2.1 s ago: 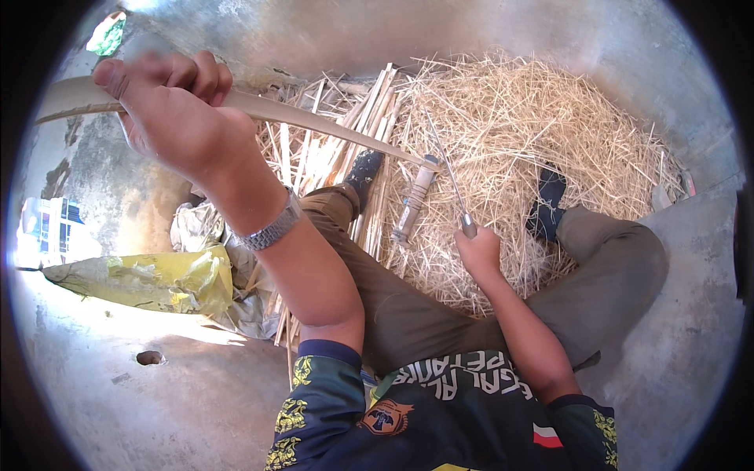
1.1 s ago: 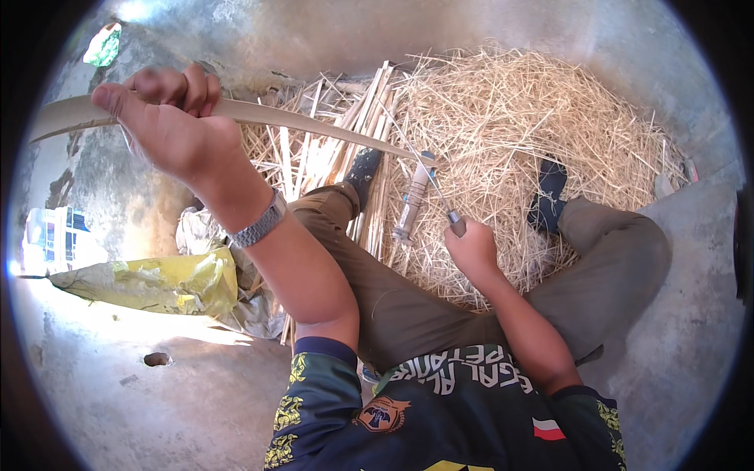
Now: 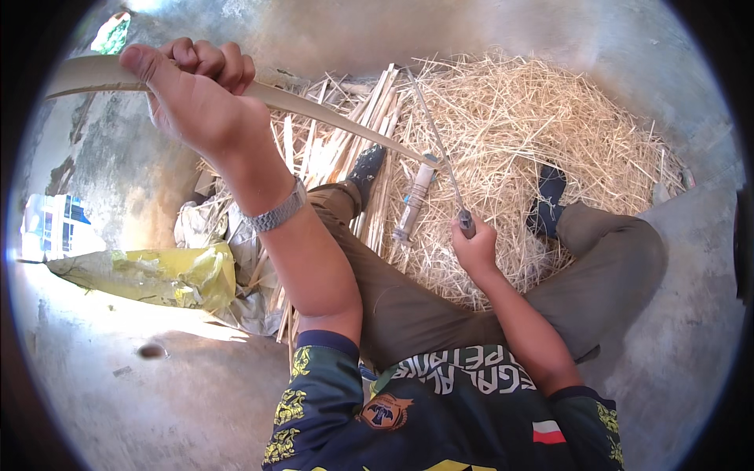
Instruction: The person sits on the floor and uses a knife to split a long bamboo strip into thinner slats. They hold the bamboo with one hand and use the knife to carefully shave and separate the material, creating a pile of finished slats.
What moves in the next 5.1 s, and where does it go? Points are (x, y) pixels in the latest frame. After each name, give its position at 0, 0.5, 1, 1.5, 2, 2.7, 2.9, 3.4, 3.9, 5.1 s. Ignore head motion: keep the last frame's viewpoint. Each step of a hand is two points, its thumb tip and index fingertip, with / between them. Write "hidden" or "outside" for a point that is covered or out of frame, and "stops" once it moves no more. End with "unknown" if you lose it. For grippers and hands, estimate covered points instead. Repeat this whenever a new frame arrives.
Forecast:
long bamboo strip: (259, 94) (271, 88) (291, 73) (292, 49) (239, 152) (238, 247) (225, 192) (271, 99) (304, 77) (344, 69)
long steel knife: (448, 167) (453, 162) (450, 204) (436, 187) (459, 183) (489, 189) (479, 174) (475, 197) (450, 164) (443, 192)
left hand: (120, 62)/(189, 64) (133, 52)/(202, 60) (156, 17)/(223, 36) (233, 38)/(295, 44) (41, 257)/(103, 174) (61, 373)/(86, 345) (52, 314)/(81, 274) (100, 123)/(193, 75) (143, 71)/(235, 47) (238, 18)/(295, 31)
right hand: (453, 227)/(457, 232) (457, 224)/(460, 229) (449, 241)/(455, 248) (449, 228)/(457, 236) (466, 228)/(470, 232) (479, 222)/(482, 230) (472, 215)/(477, 220) (461, 223)/(467, 228) (451, 201)/(449, 224) (451, 232)/(452, 254)

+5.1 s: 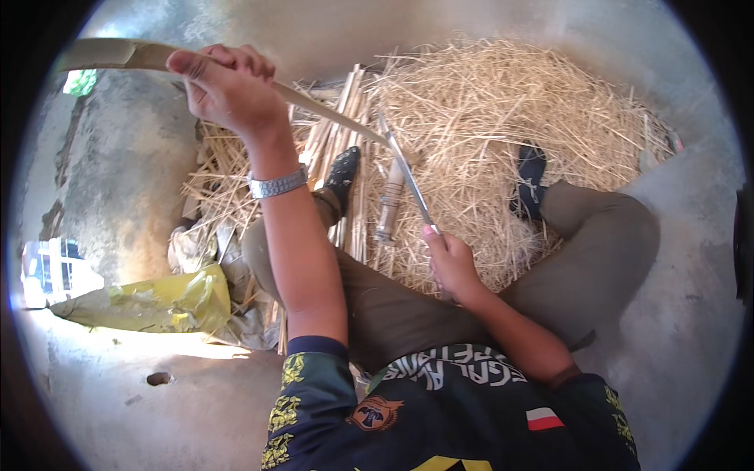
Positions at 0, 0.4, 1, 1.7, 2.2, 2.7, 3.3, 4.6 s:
long bamboo strip: (278, 88) (281, 89) (253, 70) (250, 78) (239, 82) (235, 85) (243, 74) (238, 77)
long steel knife: (413, 188) (421, 194) (417, 186) (412, 191) (414, 190) (413, 191) (432, 172) (419, 154)
left hand: (165, 66)/(228, 60) (169, 65)/(233, 61) (214, 46)/(259, 58) (215, 46)/(258, 63) (208, 55)/(252, 65) (203, 58)/(249, 66) stops
right hand: (425, 228)/(430, 250) (434, 222)/(436, 248) (432, 230)/(438, 253) (430, 229)/(435, 246) (430, 230)/(439, 252) (431, 229)/(440, 249) (441, 221)/(441, 250) (437, 227)/(441, 248)

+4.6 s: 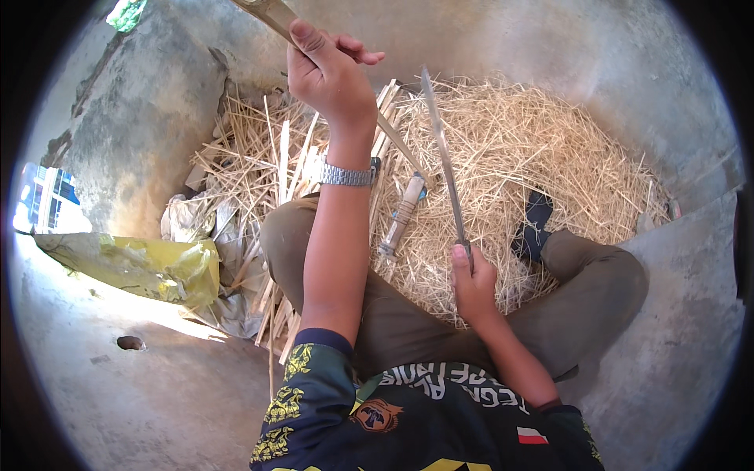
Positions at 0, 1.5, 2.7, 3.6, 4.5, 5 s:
long bamboo strip: (324, 59) (302, 22) (292, 32) (314, 27) (304, 30) (307, 27)
long steel knife: (450, 179) (435, 208) (457, 194) (458, 188) (461, 188) (446, 210)
left hand: (295, 28)/(336, 49) (315, 35)/(356, 49) (298, 34)/(337, 57) (316, 36)/(355, 57) (297, 40)/(350, 70) (297, 36)/(348, 65)
right hand: (454, 249)/(451, 270) (437, 260)/(449, 276) (444, 258)/(451, 272) (444, 260)/(452, 275) (446, 261)/(454, 270) (437, 267)/(446, 277)

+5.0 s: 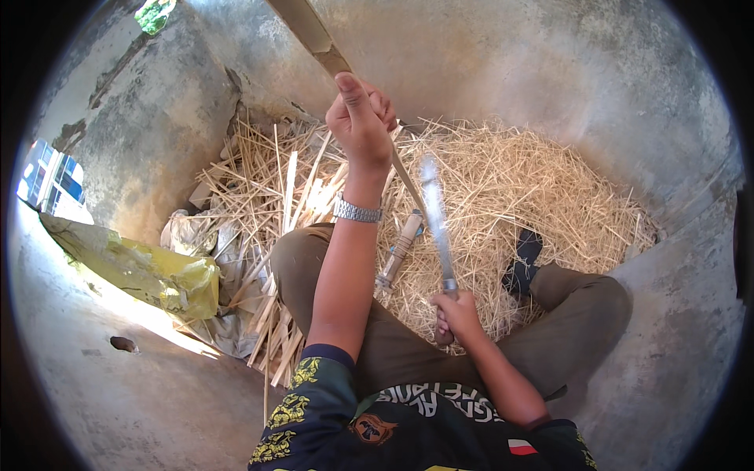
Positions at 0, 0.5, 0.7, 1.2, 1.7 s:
long steel knife: (442, 244) (437, 247) (472, 233) (464, 223) (455, 232)

